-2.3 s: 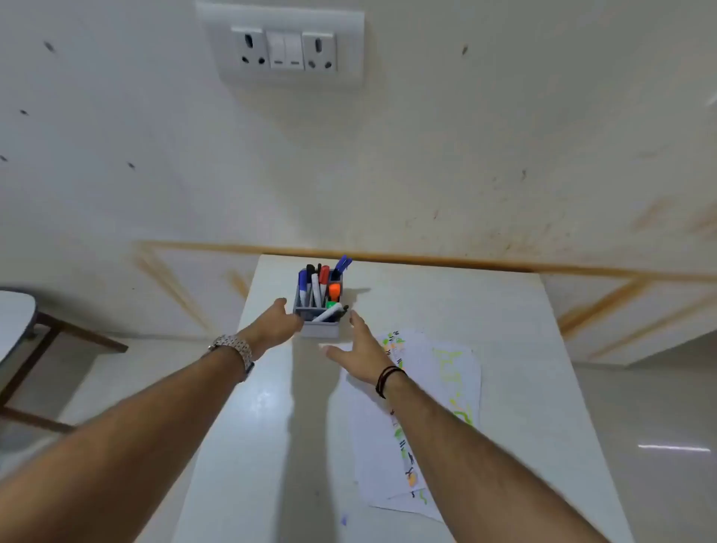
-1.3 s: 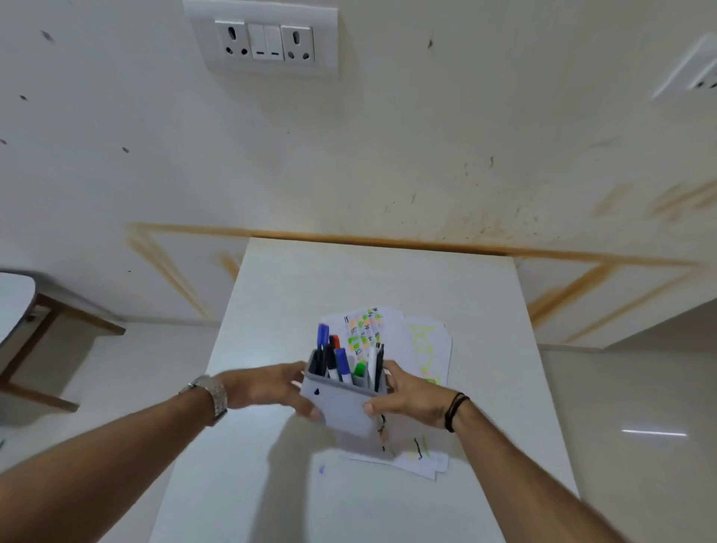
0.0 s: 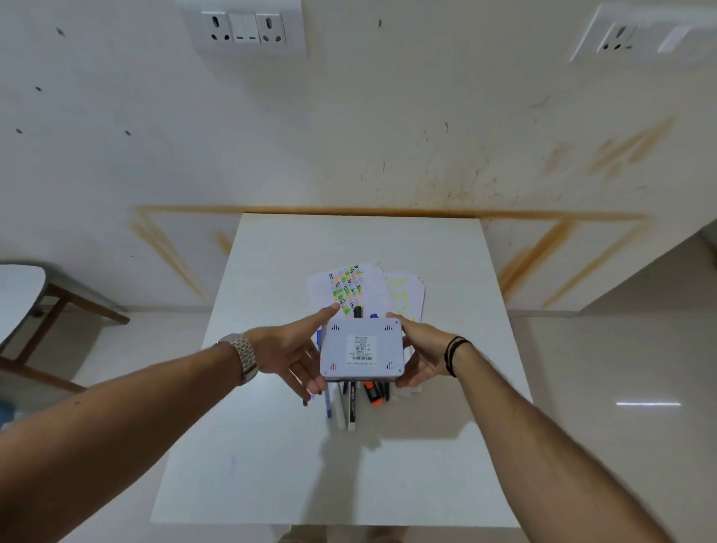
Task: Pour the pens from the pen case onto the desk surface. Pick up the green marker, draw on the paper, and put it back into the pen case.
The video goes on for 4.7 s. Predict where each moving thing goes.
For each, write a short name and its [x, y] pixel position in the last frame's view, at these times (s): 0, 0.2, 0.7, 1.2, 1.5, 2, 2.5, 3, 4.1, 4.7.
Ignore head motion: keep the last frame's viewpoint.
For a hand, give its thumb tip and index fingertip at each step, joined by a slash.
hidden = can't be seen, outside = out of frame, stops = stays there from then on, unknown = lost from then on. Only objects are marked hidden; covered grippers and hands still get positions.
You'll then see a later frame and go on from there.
grey pen case: [362, 349] [346, 342] [308, 304] [270, 286] [288, 276] [286, 272] [272, 262] [260, 259] [342, 233] [337, 234]
green highlighter: hidden hidden [319, 286] [286, 279] [308, 272] [348, 276] [375, 303] [331, 281] [377, 281] [341, 277]
left hand: [340, 308]/[329, 379] [326, 302]/[313, 375] [291, 336]/[287, 277] [252, 306]/[264, 258] [278, 298]/[289, 252] [273, 296]/[267, 257] [281, 292]/[245, 250] [329, 296]/[310, 301] [329, 256]/[331, 214] [338, 289]/[325, 285]
right hand: [384, 316]/[385, 352] [372, 311]/[379, 353] [342, 317]/[345, 286] [290, 295]/[301, 284] [308, 281]/[314, 272] [354, 287]/[360, 282] [365, 317]/[374, 297] [333, 276]/[333, 286] [377, 280]/[377, 285] [341, 271]/[342, 278]

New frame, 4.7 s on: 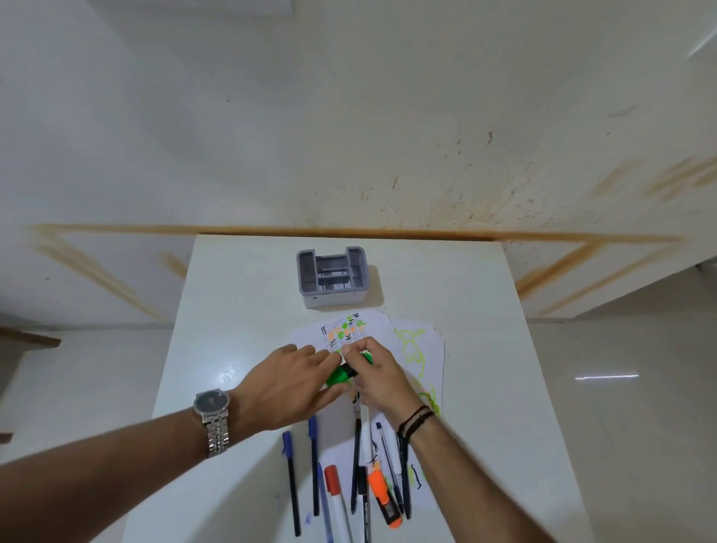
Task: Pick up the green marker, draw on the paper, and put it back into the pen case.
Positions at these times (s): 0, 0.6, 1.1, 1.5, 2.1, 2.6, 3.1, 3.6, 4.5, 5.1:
green highlighter: [350, 368] [391, 334] [383, 332] [385, 336] [388, 335] [376, 316] [324, 322] [312, 322] [324, 273] [347, 265]
left hand: [344, 383]/[324, 373] [300, 375]/[294, 367] [309, 341]/[301, 328] [309, 342]/[300, 332] [307, 339]/[300, 329] [306, 332]/[297, 327] [303, 328]/[295, 328] [304, 330]/[292, 336] [312, 338]/[302, 299] [302, 336]/[293, 319]
right hand: [345, 347]/[347, 358] [379, 329]/[385, 333] [369, 327]/[383, 335] [370, 329]/[384, 337] [375, 330]/[387, 337] [363, 314]/[368, 315] [322, 322]/[322, 316] [307, 322]/[308, 318] [304, 276]/[332, 267] [355, 274]/[340, 259]

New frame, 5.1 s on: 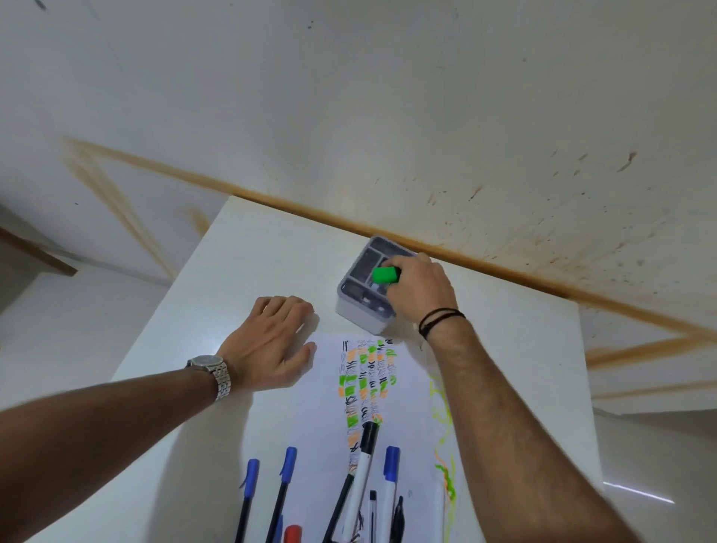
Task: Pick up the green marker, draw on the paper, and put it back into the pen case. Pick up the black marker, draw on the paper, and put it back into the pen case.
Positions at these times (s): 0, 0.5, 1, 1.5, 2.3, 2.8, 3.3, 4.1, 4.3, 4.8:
grey pen case: [370, 286] [364, 267] [358, 264] stops
green highlighter: [388, 274] [373, 261] [383, 247] [349, 269] [344, 272] stops
white marker with black cap: [361, 479] [361, 479] [361, 479] [361, 479] [361, 479] [353, 501] [368, 320] [338, 323] [343, 331] [438, 343]
left hand: [310, 343]/[305, 320] [317, 344]/[316, 289] [316, 342]/[323, 290] [316, 341]/[316, 285] [313, 343]/[317, 291] [313, 346]/[315, 303] [315, 345]/[316, 303] [305, 333]/[299, 337] [302, 336]/[293, 340] [311, 339]/[322, 324]
right hand: [394, 287]/[381, 265] [351, 270]/[347, 281] [380, 247]/[383, 242] [354, 275]/[350, 259] [348, 349]/[357, 349] [348, 431]/[384, 412] [409, 322]/[397, 328] [316, 311]/[315, 340] [327, 314]/[321, 335] [410, 327]/[415, 340]

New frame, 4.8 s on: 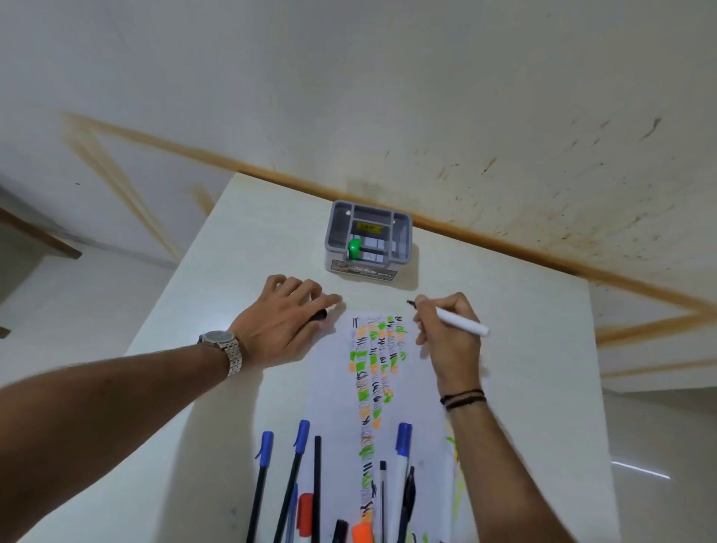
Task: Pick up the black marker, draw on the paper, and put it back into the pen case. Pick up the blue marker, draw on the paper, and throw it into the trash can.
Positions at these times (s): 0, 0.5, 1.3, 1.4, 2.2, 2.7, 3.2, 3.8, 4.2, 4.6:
white marker with black cap: [450, 318] [442, 368] [443, 370] [441, 371] [369, 298] [342, 300] [346, 293] [428, 211] [408, 224] [406, 216]
left hand: [321, 315]/[331, 301] [325, 320]/[344, 297] [324, 319]/[343, 297] [324, 319]/[344, 297] [327, 317]/[340, 293] [325, 316]/[326, 309] [326, 324]/[333, 278] [325, 323]/[329, 283] stops
right hand: [421, 303]/[426, 316] [411, 356]/[427, 374] [415, 359]/[432, 375] [414, 361]/[431, 377] [358, 293]/[355, 299] [333, 296]/[339, 300] [330, 299]/[333, 294] [439, 202]/[435, 203] [406, 216]/[410, 225] [403, 288]/[411, 297]

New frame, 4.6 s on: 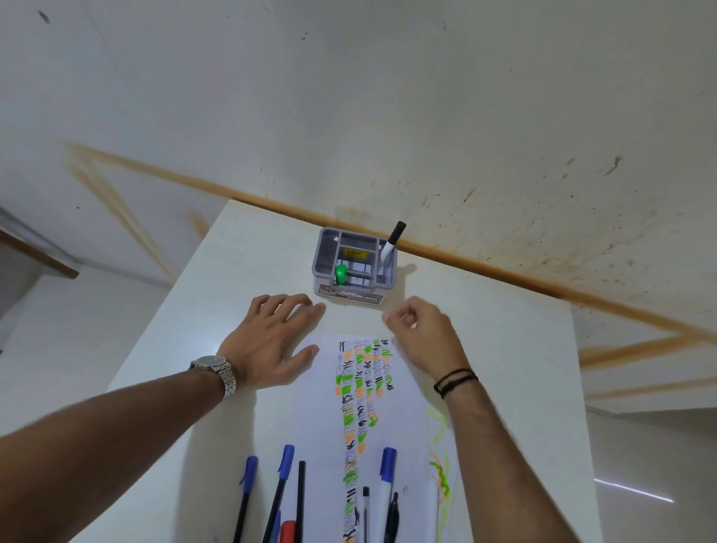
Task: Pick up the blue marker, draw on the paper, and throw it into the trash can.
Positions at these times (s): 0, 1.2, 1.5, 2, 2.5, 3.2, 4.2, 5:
white marker with blue cap: [384, 493] [374, 335] [338, 330] [358, 335] [436, 386] [425, 409] [428, 412] outside
left hand: [311, 346]/[317, 307] [314, 348]/[318, 312] [311, 339]/[319, 320] [305, 337]/[317, 329] [310, 339]/[318, 319] [313, 352]/[316, 317] [317, 362]/[312, 326] outside
right hand: [387, 313]/[395, 322] [355, 333]/[352, 336] [315, 320]/[327, 343] [339, 324]/[337, 342] [409, 365]/[412, 375] [397, 392]/[412, 414] [397, 395]/[411, 407] outside

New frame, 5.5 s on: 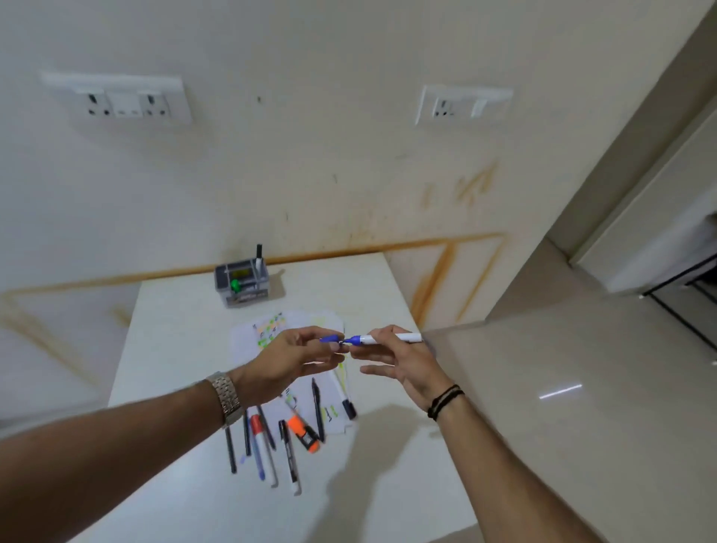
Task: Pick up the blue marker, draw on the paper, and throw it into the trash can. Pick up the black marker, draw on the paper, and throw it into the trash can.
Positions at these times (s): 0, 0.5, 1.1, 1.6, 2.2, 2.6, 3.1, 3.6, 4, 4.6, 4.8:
white marker with blue cap: [383, 338] [448, 290] [465, 332] [436, 319] hidden hidden hidden hidden hidden hidden hidden
white marker with black cap: [343, 395] [343, 395] [343, 395] [343, 395] [343, 395] [339, 394] [307, 305] [307, 316] [313, 326] stops
left hand: [336, 348]/[341, 342] [422, 288]/[427, 296] [413, 318]/[390, 277] [410, 319]/[387, 277] [365, 324]/[366, 314] [293, 354]/[291, 354] [297, 319]/[282, 334] [267, 321]/[259, 325] [270, 323]/[259, 319] stops
right hand: [372, 333]/[369, 339] [442, 284]/[433, 293] [461, 332]/[463, 337] [444, 324]/[447, 327] [392, 330]/[390, 332] [328, 389]/[342, 388] [304, 298]/[301, 312] [290, 314]/[296, 320] [292, 325]/[306, 331] stops

